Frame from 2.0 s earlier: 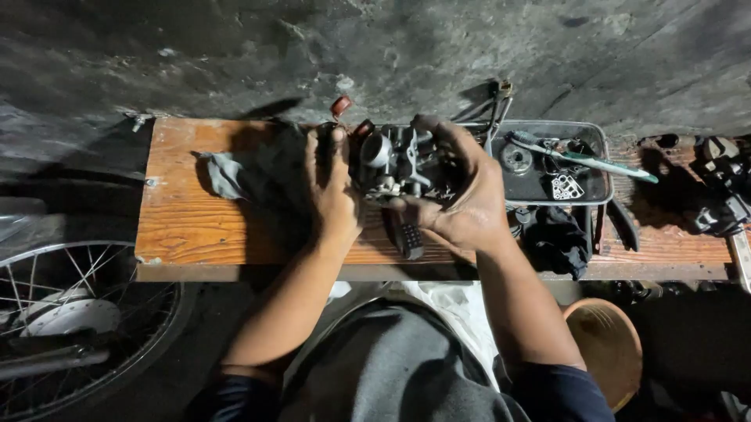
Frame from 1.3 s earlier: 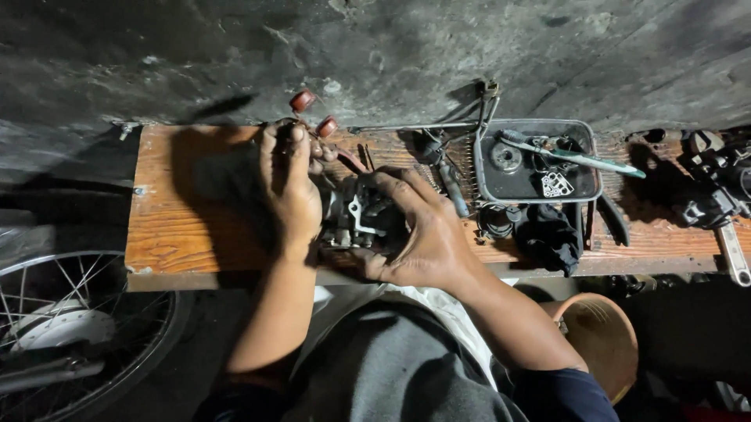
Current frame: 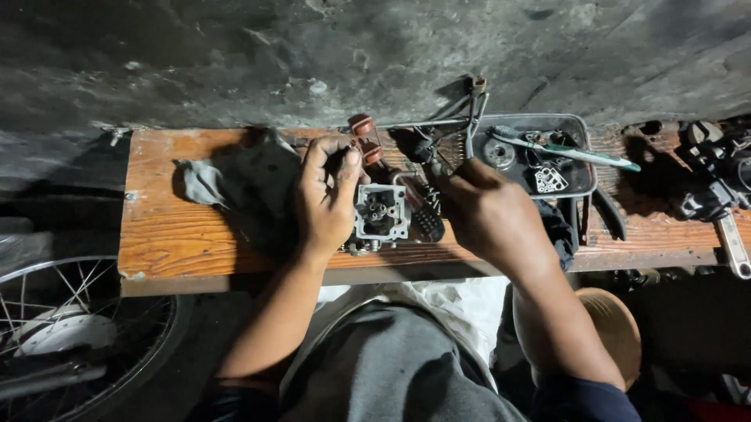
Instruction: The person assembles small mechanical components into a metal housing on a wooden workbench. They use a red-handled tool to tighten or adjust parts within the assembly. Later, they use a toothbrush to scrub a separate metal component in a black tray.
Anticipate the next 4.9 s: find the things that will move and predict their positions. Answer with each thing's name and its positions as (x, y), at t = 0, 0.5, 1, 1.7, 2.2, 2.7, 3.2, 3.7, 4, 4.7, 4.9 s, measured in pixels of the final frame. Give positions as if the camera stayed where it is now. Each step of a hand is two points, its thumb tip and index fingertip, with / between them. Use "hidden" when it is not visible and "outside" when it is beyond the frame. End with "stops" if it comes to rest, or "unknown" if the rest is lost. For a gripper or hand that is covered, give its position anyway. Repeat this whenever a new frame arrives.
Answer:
right hand: (443, 202)/(445, 196) (455, 213)/(457, 212) (441, 205)/(443, 209) (407, 203)/(402, 212) (404, 212)/(398, 213) (393, 219)/(393, 211) (400, 210)/(392, 203) (392, 219)/(391, 210) (388, 216)/(386, 210) (392, 218)/(395, 212) (438, 197)/(442, 194)

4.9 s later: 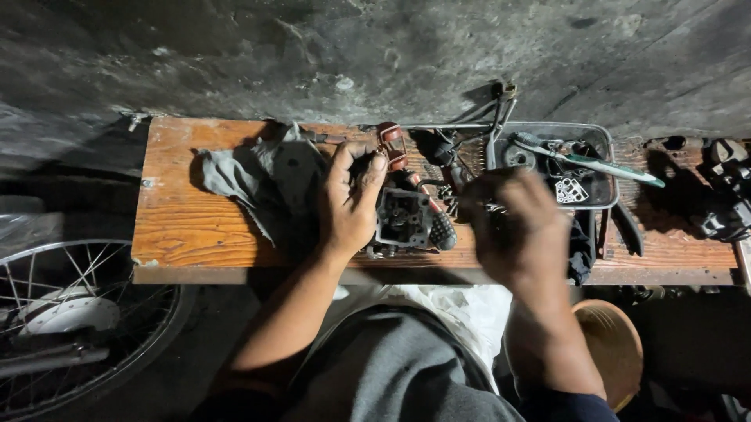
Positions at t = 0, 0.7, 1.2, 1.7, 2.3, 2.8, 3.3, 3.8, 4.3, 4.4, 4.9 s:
red-brown twin carburetor float: (392, 145) (397, 150) (407, 157) (417, 197) (415, 217) (417, 219) (411, 220) (407, 218) stops
left hand: (377, 160)/(380, 156) (377, 162)/(382, 156) (391, 165)/(401, 159) (410, 165)/(414, 160) (440, 254)/(442, 186) (440, 247)/(447, 182) (429, 248)/(444, 184) (422, 250)/(429, 185) (426, 261)/(423, 192) (425, 259)/(423, 192) (419, 246)/(425, 194)
right hand: (462, 201)/(468, 199) (479, 173)/(480, 156) (415, 158)/(407, 142) (415, 209)/(444, 178) (413, 236)/(438, 227) (421, 238)/(446, 212) (411, 243)/(440, 208) (409, 241)/(435, 212) (415, 247)/(432, 217) (420, 245)/(436, 211) (423, 239)/(431, 201)

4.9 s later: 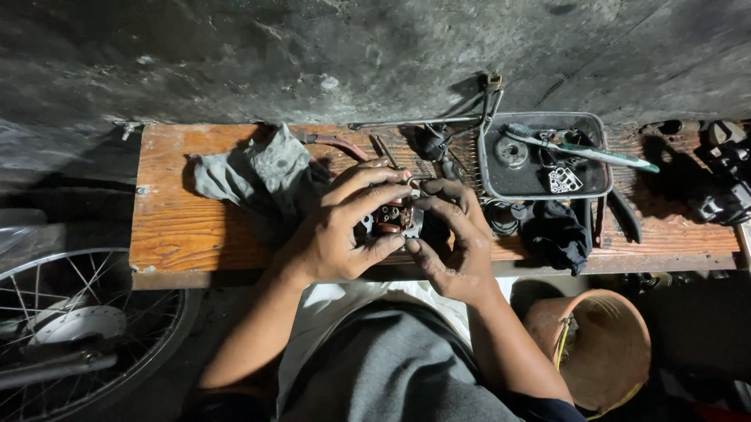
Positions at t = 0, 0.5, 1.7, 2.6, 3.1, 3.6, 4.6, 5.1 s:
left hand: (406, 244)/(411, 192) (405, 238)/(403, 193) (405, 229)/(417, 219) (404, 238)/(417, 218) (383, 245)/(389, 210) (378, 244)/(372, 202) (379, 241)/(373, 197) (379, 239)/(373, 195)
right hand: (411, 237)/(419, 199) (411, 240)/(417, 196) (413, 243)/(415, 201) (411, 244)/(417, 207) (483, 234)/(498, 209) (478, 226)/(483, 231) (495, 235)/(497, 232) (481, 232)/(482, 224)

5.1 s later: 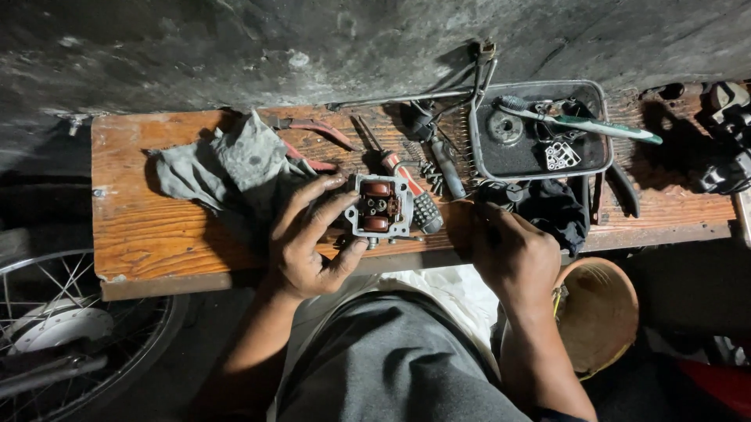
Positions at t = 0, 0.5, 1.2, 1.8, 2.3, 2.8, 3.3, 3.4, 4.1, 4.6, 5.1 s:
left hand: (365, 241)/(356, 193) (364, 241)/(354, 194) (379, 257)/(357, 188) (378, 257)/(354, 188) (373, 255)/(353, 189) (380, 256)/(356, 188) stops
right hand: (474, 221)/(475, 212) (473, 214)/(473, 204) (436, 192)/(440, 191) (400, 212)/(405, 210) (391, 216)/(403, 210) (382, 216)/(396, 214) (383, 213)/(406, 212) (391, 214)/(411, 209) (386, 213)/(397, 213) (392, 216)/(408, 211) (388, 217)/(393, 216)

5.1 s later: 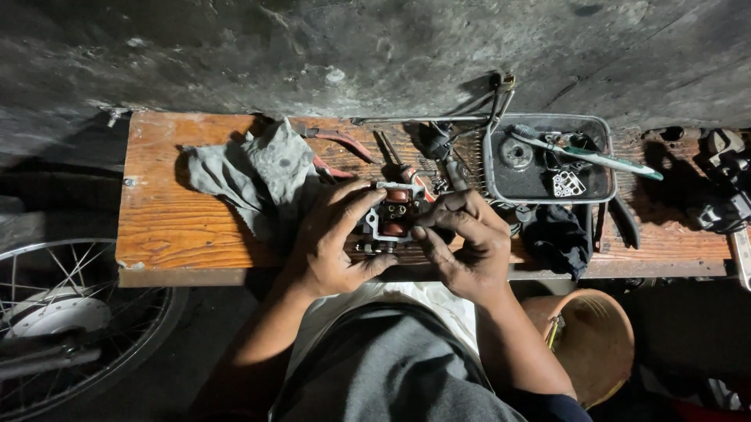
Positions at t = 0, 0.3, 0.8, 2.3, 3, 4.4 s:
red-brown twin carburetor float: (397, 211) (397, 211) (397, 211) (397, 211) (397, 211) (398, 195)
screwdriver with red and black handle: (417, 183) (417, 183) (417, 183) (545, 148) (496, 127) (494, 182)
left hand: (398, 258)/(381, 193) (398, 256)/(381, 192) (397, 256)/(377, 188) (443, 206)/(451, 151) (442, 184)/(439, 150) (382, 250)/(382, 168)
right hand: (412, 220)/(417, 220) (411, 221)/(432, 218) (449, 246)/(445, 216) (624, 134)/(599, 46) (548, 101)/(516, 38) (545, 184)/(549, 110)

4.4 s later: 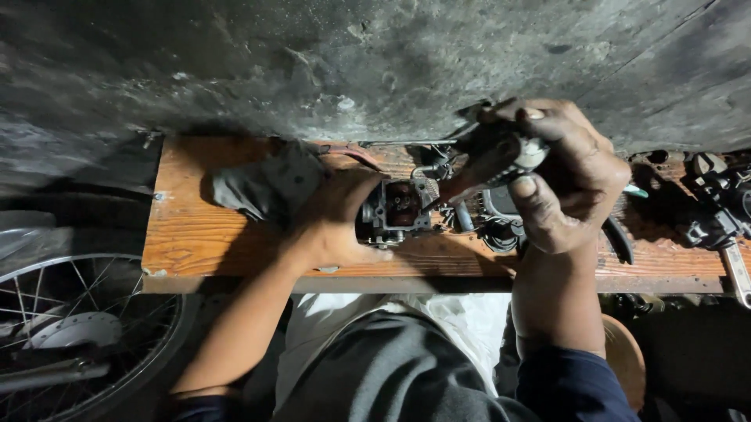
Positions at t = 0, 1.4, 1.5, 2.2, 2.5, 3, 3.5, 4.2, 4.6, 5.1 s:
red-brown twin carburetor float: (401, 204) (419, 199) (421, 198) stops
screwdriver with red and black handle: (478, 173) (530, 182) (530, 180) (532, 184) stops
left hand: (387, 256)/(388, 180) (399, 252)/(399, 171) (399, 252)/(399, 171) (400, 250)/(400, 168) (401, 250)/(400, 166) (401, 252)/(402, 170) (401, 253)/(401, 171) (399, 259)/(400, 175) (402, 253)/(402, 169) (403, 252)/(402, 169)
right hand: (523, 180)/(524, 120) (588, 180)/(593, 134) (584, 182)/(593, 122) (576, 182)/(577, 152) (577, 185)/(586, 141) (582, 191)/(587, 140) (587, 187)/(580, 138) (580, 187)/(587, 144) (578, 186)/(574, 159) (569, 190)/(581, 154)

